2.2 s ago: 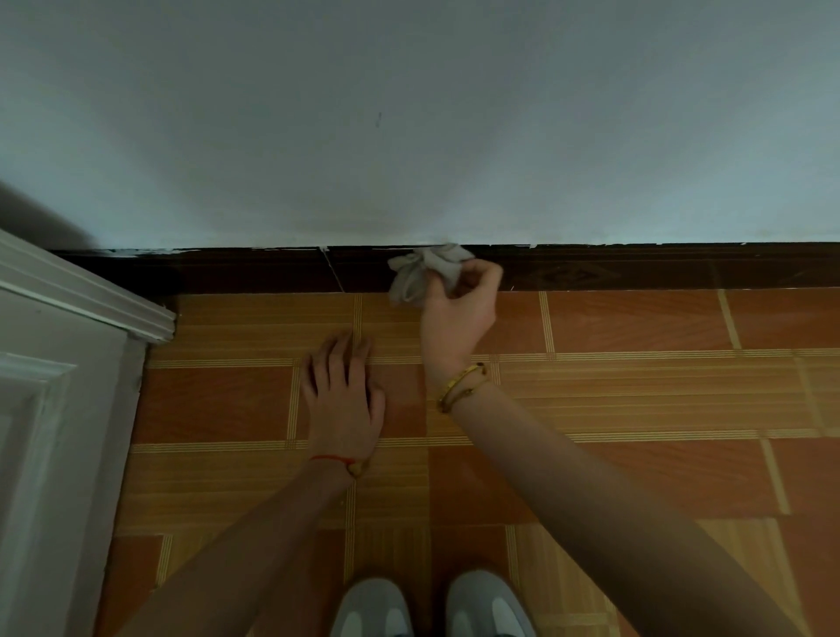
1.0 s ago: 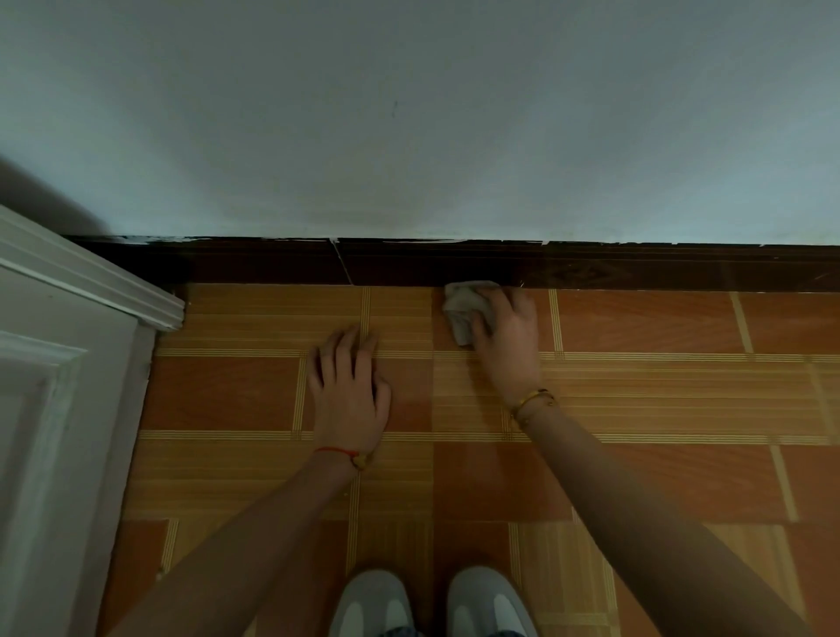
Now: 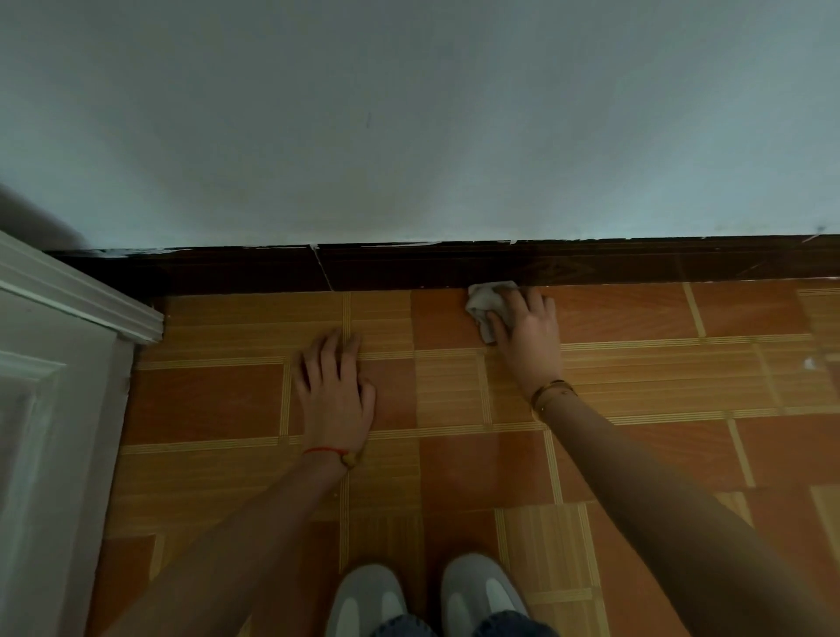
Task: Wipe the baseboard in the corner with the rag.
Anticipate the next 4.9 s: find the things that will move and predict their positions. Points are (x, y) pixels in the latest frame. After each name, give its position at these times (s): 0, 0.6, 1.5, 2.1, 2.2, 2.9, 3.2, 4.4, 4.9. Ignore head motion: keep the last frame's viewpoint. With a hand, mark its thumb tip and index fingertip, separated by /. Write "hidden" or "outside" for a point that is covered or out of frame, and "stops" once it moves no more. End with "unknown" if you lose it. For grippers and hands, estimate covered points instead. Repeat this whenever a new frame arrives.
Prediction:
crumpled gray rag: (491, 305) (476, 306) (554, 302) (480, 309) (517, 306) (541, 288) (495, 280) (557, 267) (483, 269)
left hand: (359, 376)/(350, 342) (414, 360)/(410, 329) (419, 360)/(410, 330) (423, 374)/(410, 338) (425, 380)/(413, 345) (427, 366)/(415, 333) stops
right hand: (497, 315)/(506, 299) (482, 318)/(491, 297) (564, 314)/(569, 295) (488, 331)/(495, 310) (526, 321)/(529, 301) (542, 293)/(555, 278) (495, 278)/(523, 271) (559, 264)/(586, 264) (486, 269)/(514, 261)

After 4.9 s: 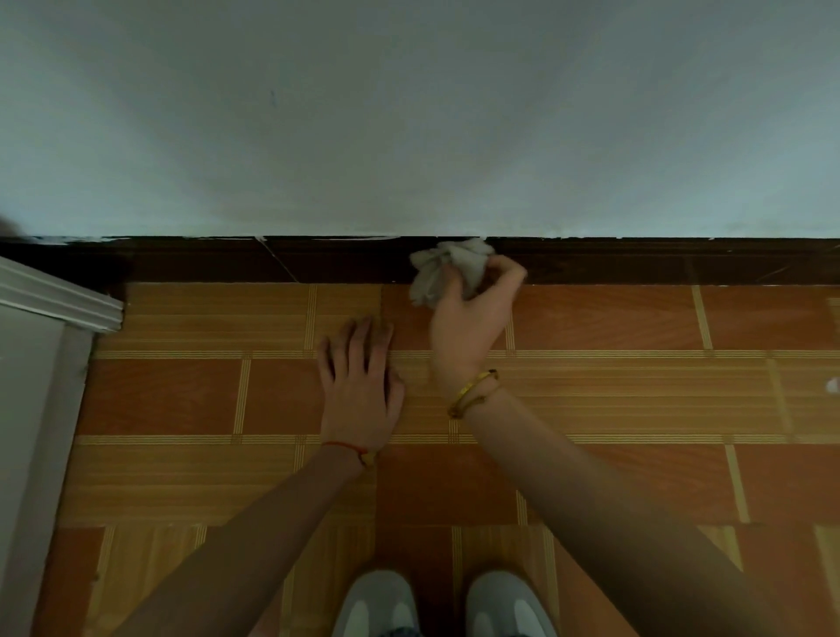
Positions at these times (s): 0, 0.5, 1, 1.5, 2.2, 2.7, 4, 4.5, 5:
crumpled gray rag: (450, 268) (454, 284) (535, 272) (444, 266) (453, 282) (498, 283) (570, 275) (460, 298) (514, 305)
right hand: (454, 268)/(486, 260) (454, 292)/(481, 275) (535, 269)/(566, 268) (448, 268)/(473, 253) (457, 294)/(478, 275) (500, 286)/(526, 273) (571, 279)/(601, 268) (466, 308)/(472, 282) (521, 318)/(525, 291)

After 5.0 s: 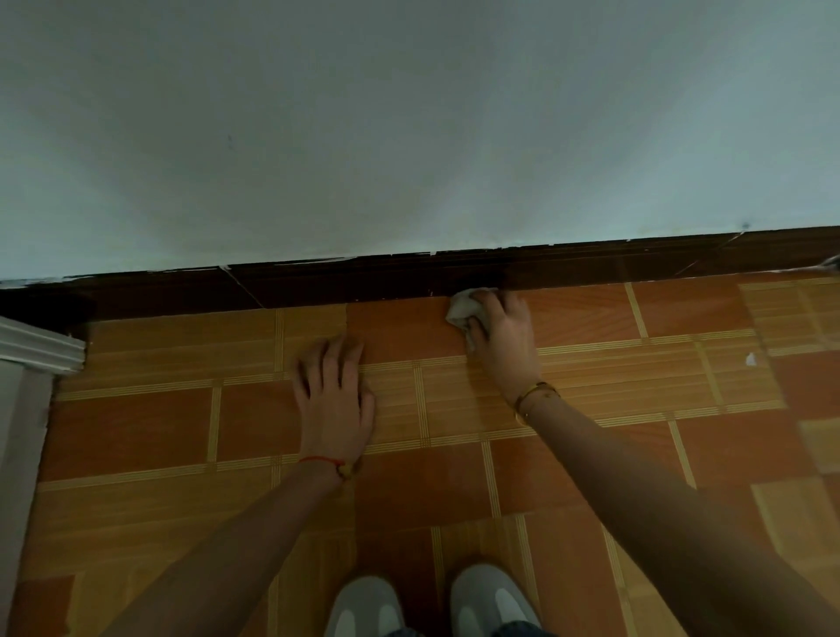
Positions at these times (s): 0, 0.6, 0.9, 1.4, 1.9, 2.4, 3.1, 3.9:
crumpled gray rag: (470, 310) (535, 306) (494, 309) (506, 309) (567, 303) (513, 308) (576, 295) (624, 266)
left hand: (363, 384)/(356, 346) (436, 363)/(429, 329) (435, 366)/(427, 332) (437, 365)/(429, 329) (441, 363)/(428, 328) (461, 361)/(446, 329) (478, 357)/(463, 325) (476, 359)/(464, 324)
right hand: (477, 321)/(478, 297) (541, 316)/(548, 295) (499, 324)/(502, 297) (515, 322)/(515, 297) (578, 313)/(581, 293) (523, 328)/(521, 300) (578, 297)/(585, 283) (626, 264)/(647, 261)

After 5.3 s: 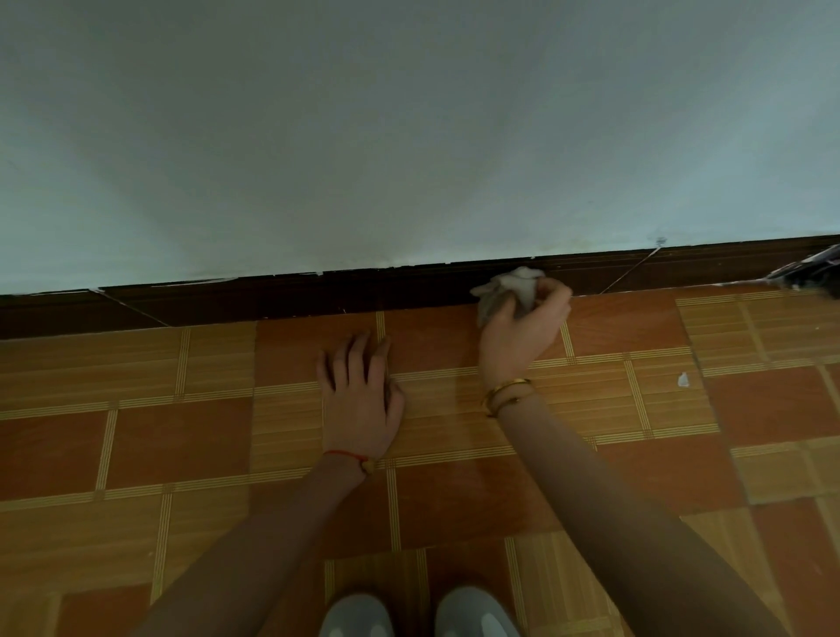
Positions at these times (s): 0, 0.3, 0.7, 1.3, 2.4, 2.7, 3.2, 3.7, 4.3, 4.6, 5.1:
crumpled gray rag: (508, 290) (440, 295) (455, 290) (426, 317) (538, 317) (536, 317) (614, 297) (584, 282) (560, 291) (653, 277) (599, 279)
left hand: (391, 381)/(382, 342) (392, 381)/(380, 342) (391, 380)/(380, 342) (390, 381)/(380, 343) (437, 373)/(432, 337) (437, 375)/(430, 338) (440, 375)/(432, 339) (440, 379)/(430, 338) (468, 376)/(451, 334) (491, 363)/(479, 328) (490, 366)/(480, 327)
right hand: (514, 298)/(533, 285) (443, 300)/(461, 282) (461, 295)/(478, 279) (432, 329)/(432, 301) (546, 326)/(556, 309) (543, 327)/(550, 304) (621, 293)/(636, 288) (592, 279)/(615, 274) (563, 295)/(586, 282) (658, 275)/(681, 269) (601, 284)/(627, 267)

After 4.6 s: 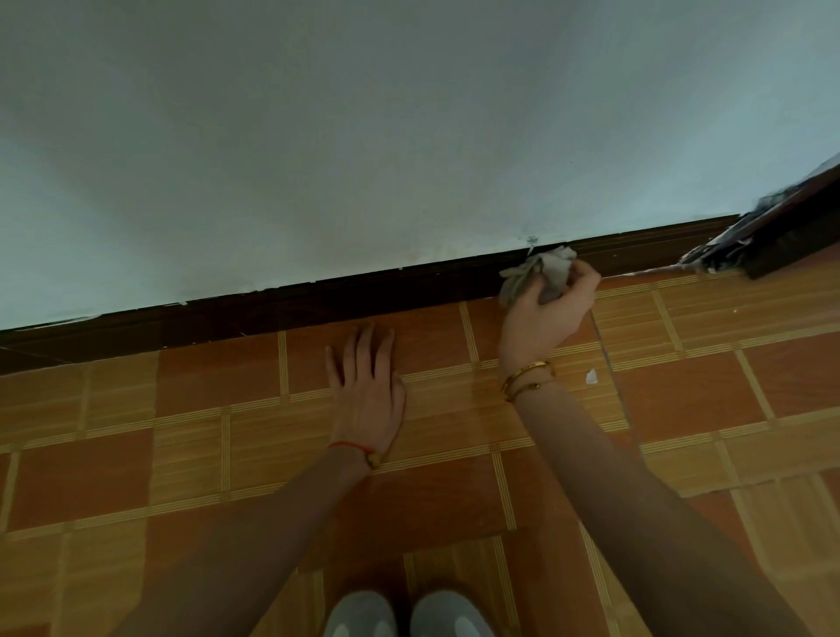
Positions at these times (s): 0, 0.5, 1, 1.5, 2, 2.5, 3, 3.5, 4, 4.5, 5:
crumpled gray rag: (538, 273) (478, 281) (453, 286) (502, 282) (502, 290) (487, 274) (453, 314) (553, 304) (530, 314) (538, 308) (661, 287)
left hand: (393, 373)/(385, 337) (393, 376)/(384, 337) (395, 376)/(385, 337) (394, 377)/(385, 337) (393, 376)/(385, 337) (394, 376)/(384, 337) (393, 377)/(384, 338) (423, 376)/(422, 340) (433, 376)/(430, 339) (474, 360)/(465, 323) (506, 366)/(492, 326)
right hand: (542, 272)/(564, 263) (480, 286)/(502, 267) (454, 293)/(480, 269) (507, 287)/(531, 268) (512, 303)/(528, 281) (497, 277)/(516, 258) (458, 319)/(465, 292) (565, 313)/(569, 289) (546, 328)/(543, 299) (542, 328)/(549, 298) (676, 306)/(687, 279)

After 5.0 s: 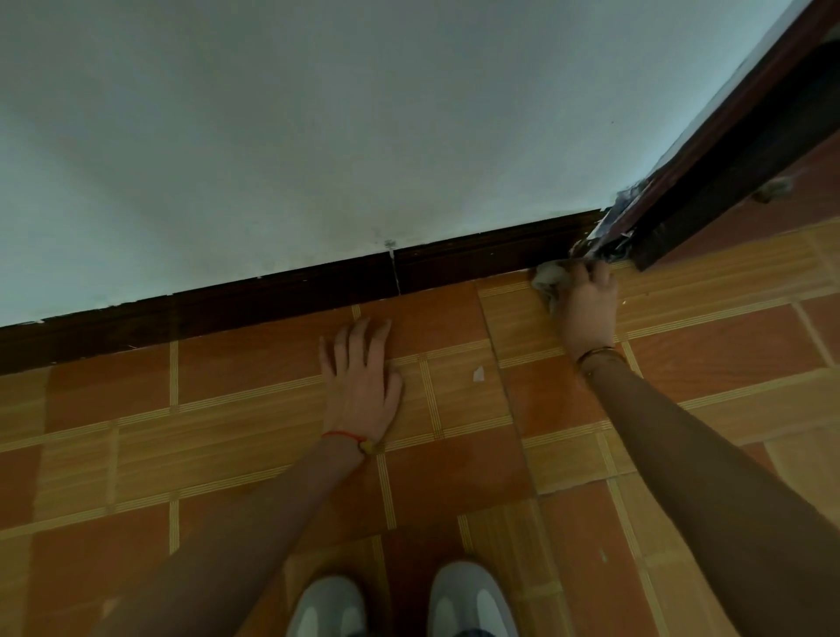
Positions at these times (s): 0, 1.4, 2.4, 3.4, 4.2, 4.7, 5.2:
crumpled gray rag: (551, 280) (524, 257) (450, 272) (539, 244) (410, 286) (544, 265) (586, 267)
right hand: (564, 298)/(575, 271) (526, 258)/(551, 245) (453, 279)/(470, 258) (548, 260)/(565, 230) (420, 297)/(430, 274) (553, 281)/(559, 252) (601, 282)/(605, 261)

